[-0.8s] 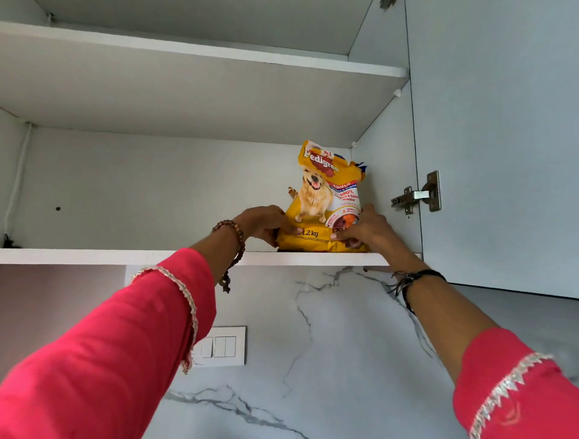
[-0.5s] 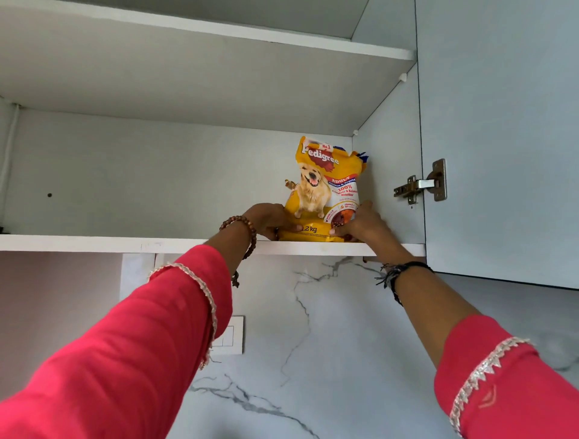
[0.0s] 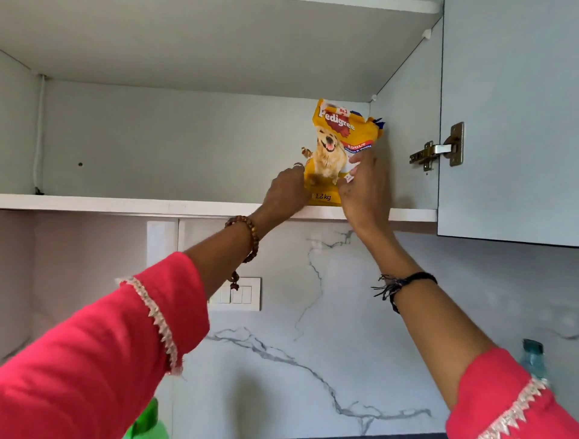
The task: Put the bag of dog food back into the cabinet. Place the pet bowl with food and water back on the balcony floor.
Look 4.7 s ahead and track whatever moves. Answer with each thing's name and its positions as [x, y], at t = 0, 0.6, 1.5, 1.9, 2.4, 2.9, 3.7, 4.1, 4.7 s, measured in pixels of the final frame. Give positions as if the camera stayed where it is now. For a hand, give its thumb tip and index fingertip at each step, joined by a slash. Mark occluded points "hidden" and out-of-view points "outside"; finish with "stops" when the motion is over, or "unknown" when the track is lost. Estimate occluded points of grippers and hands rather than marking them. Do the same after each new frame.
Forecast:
yellow Pedigree dog food bag: [338, 154] [318, 212] hidden hidden hidden hidden hidden hidden hidden
left hand: [308, 188]/[304, 175] outside outside outside outside outside unknown
right hand: [341, 178]/[357, 155] outside outside outside outside outside unknown

